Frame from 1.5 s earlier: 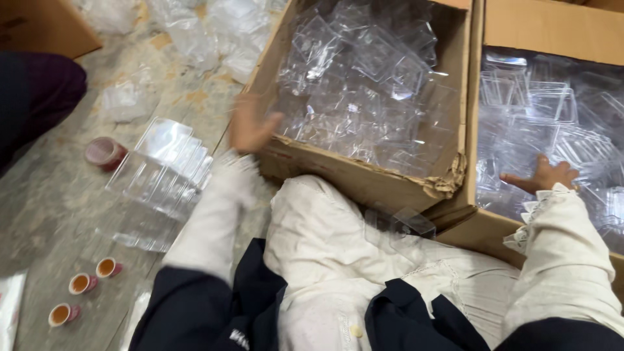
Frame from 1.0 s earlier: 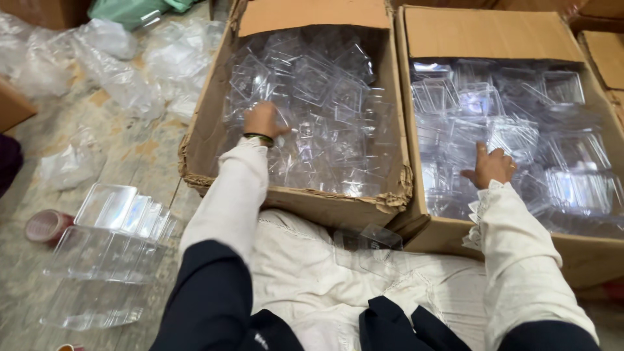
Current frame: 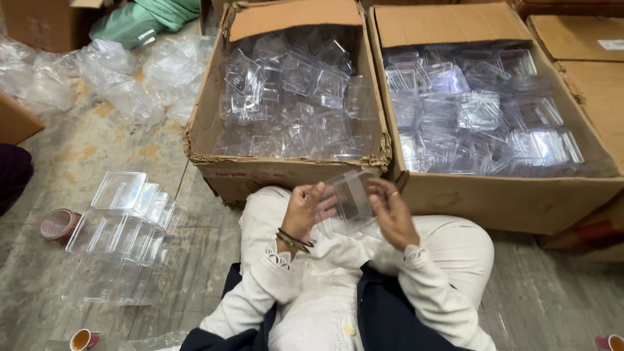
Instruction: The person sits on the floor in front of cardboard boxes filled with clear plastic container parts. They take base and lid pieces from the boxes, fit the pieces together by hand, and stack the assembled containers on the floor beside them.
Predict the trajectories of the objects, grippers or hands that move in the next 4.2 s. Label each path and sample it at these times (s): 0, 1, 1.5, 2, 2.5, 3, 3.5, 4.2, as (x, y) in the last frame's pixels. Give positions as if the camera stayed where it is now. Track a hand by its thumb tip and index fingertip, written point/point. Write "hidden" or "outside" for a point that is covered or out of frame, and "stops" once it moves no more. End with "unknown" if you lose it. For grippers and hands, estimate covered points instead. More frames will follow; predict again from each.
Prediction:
clear plastic container base: (327, 207) (314, 203) (310, 213) (298, 215) (294, 218) (294, 210) (308, 198) (44, 277)
clear plastic container lid: (355, 195) (344, 218) (333, 215) (325, 226) (313, 214) (308, 204) (314, 193) (37, 272)
left hand: (317, 187)/(315, 190) (324, 222)/(313, 185) (310, 200)/(315, 191) (301, 233)/(293, 185) (290, 220)/(293, 185) (269, 196)/(278, 183) (275, 202)/(284, 191) (42, 269)/(50, 279)
right hand: (368, 200)/(373, 176) (329, 245)/(344, 197) (325, 259)/(333, 195) (324, 250)/(322, 200) (313, 246)/(316, 201) (311, 239)/(314, 200) (332, 209)/(332, 190) (325, 203)/(323, 184)

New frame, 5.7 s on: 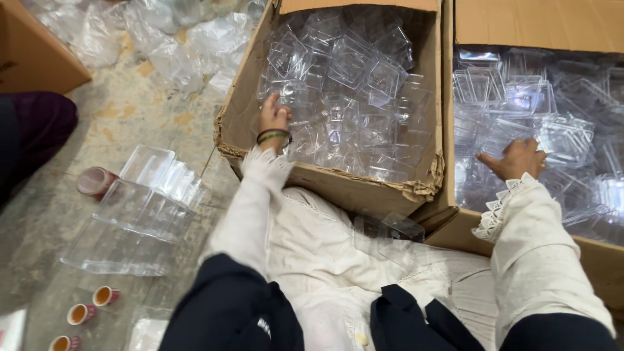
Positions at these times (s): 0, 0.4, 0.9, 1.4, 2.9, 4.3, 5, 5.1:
clear plastic container base: (291, 101) (279, 140) (326, 175) (336, 222) (336, 242) (308, 220) (287, 215) (285, 216)
clear plastic container lid: hidden (504, 144) (487, 164) (364, 247) (359, 259) (326, 210) (304, 217) (300, 219)
left hand: (283, 89)/(282, 95) (257, 120)/(291, 124) (298, 157)/(341, 158) (317, 212)/(341, 193) (322, 243)/(335, 200) (326, 259)/(311, 212) (293, 240)/(291, 187) (288, 239)/(292, 187)
right hand: (471, 154)/(506, 150) (468, 158)/(510, 134) (466, 170)/(489, 146) (346, 275)/(377, 221) (341, 273)/(376, 232) (322, 231)/(339, 198) (303, 249)/(309, 198) (298, 249)/(299, 203)

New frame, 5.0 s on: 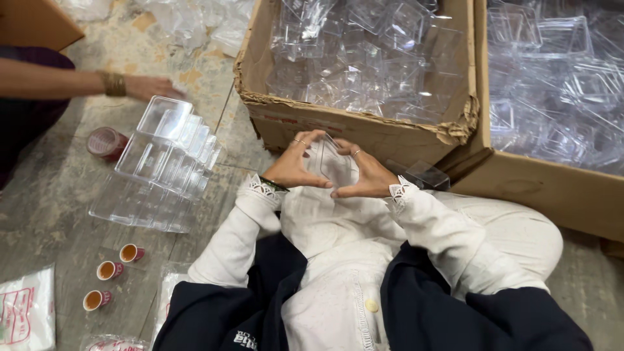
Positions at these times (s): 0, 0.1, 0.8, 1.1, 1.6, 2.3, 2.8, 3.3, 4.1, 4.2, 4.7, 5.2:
clear plastic container lid: (336, 164) (334, 165) (331, 149) (328, 149) (328, 155) (325, 156) (325, 163) (326, 164) (327, 165) (326, 163) (326, 162) (367, 148)
left hand: (327, 186)/(322, 134) (323, 185)/(322, 135) (336, 186)/(307, 137) (330, 188)/(305, 141) (330, 190)/(309, 142) (329, 193)/(305, 145) (320, 187)/(312, 131) (319, 189)/(316, 135) (317, 190)/(312, 134) (318, 191)/(312, 134) (316, 187)/(316, 131) (310, 188)/(310, 126)
right hand: (337, 196)/(341, 145) (332, 194)/(331, 150) (325, 166)/(328, 141) (321, 171)/(328, 144) (322, 171)/(325, 134) (319, 173)/(322, 136) (332, 193)/(318, 140) (331, 195)/(319, 148) (332, 195)/(320, 150) (331, 195)/(319, 150) (330, 191)/(319, 148) (356, 178)/(366, 125)

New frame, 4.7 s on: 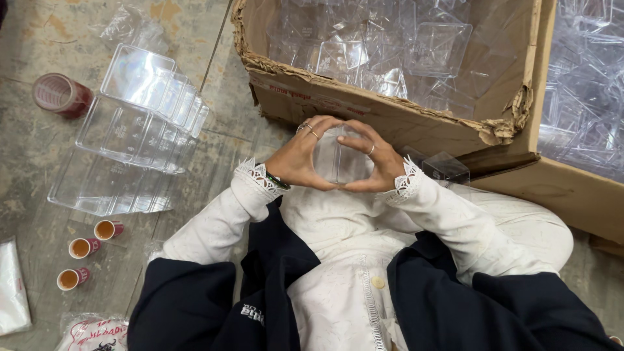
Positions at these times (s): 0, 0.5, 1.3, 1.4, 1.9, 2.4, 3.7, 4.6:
clear plastic container base: (329, 156) (329, 157) (337, 164) (336, 164) (333, 157) (332, 163) (332, 163) (343, 153)
clear plastic container lid: (347, 156) (400, 148) (359, 166) (358, 166) (352, 162) (351, 173) (347, 156) (350, 147)
left hand: (335, 186)/(340, 121) (329, 189)/(335, 115) (343, 201)/(350, 131) (344, 201)/(351, 132) (338, 186)/(340, 121) (324, 181)/(346, 133) (349, 201)/(334, 153) (351, 186)/(309, 142)
right hand: (348, 188)/(342, 141) (383, 181)/(402, 119) (349, 200)/(362, 143) (347, 201)/(361, 146) (354, 202)/(351, 149) (367, 213)/(344, 162) (341, 183)/(349, 135) (370, 155)/(368, 137)

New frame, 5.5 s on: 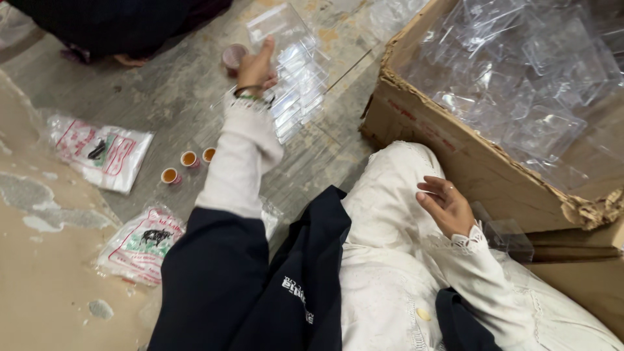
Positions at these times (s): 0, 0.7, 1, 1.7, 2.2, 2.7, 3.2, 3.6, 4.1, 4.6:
clear plastic container base: (273, 34) (274, 47) (271, 41) stops
clear plastic container lid: (271, 27) (273, 40) (270, 36) stops
clear plastic container base: hidden hidden hidden (499, 19) (482, 83) (492, 194) (467, 217) (482, 218) (470, 227) (423, 212)
clear plastic container lid: hidden hidden hidden hidden outside (592, 238) (502, 248) (496, 252) (486, 249) (453, 234)
left hand: (271, 28)/(271, 62) (315, 23)/(279, 17) (488, 43)/outside (508, 48)/outside (444, 48)/(509, 42) (477, 137)/(524, 147) (461, 182)/(494, 175) (464, 207)/(496, 172) (459, 220)/(483, 188) (428, 179)/(441, 195)
right hand: (423, 198)/(427, 181) (595, 242)/(597, 239) outside outside outside outside (461, 269)/(536, 228) (466, 258)/(521, 222) (457, 258)/(514, 224) (423, 266)/(472, 209)

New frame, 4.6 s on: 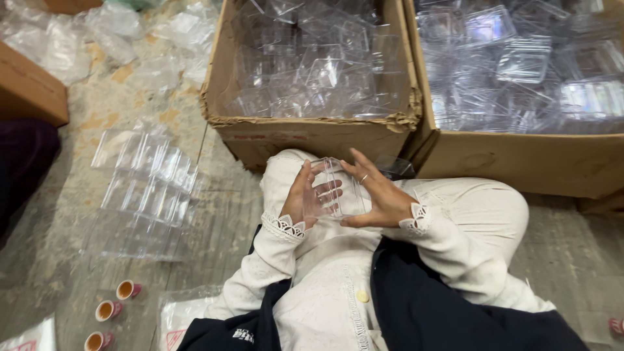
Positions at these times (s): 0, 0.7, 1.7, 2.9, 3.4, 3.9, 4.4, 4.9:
clear plastic container base: (323, 188) (289, 187) (291, 186) (292, 170) (286, 171) (286, 175) (289, 175) (293, 166)
clear plastic container lid: (346, 187) (303, 180) (305, 176) (305, 169) (300, 161) (299, 164) (297, 166) (297, 158)
left hand: (303, 164)/(327, 167) (318, 215)/(280, 174) (315, 209)/(281, 168) (304, 192)/(286, 145) (315, 196)/(280, 156) (313, 198)/(279, 161) (313, 197)/(277, 159) (302, 184)/(249, 161)
right hand: (346, 226)/(344, 161) (301, 205)/(300, 163) (301, 199)/(304, 161) (304, 192)/(297, 155) (302, 183)/(299, 147) (302, 186)/(297, 150) (296, 185)/(302, 151) (330, 159)/(324, 155)

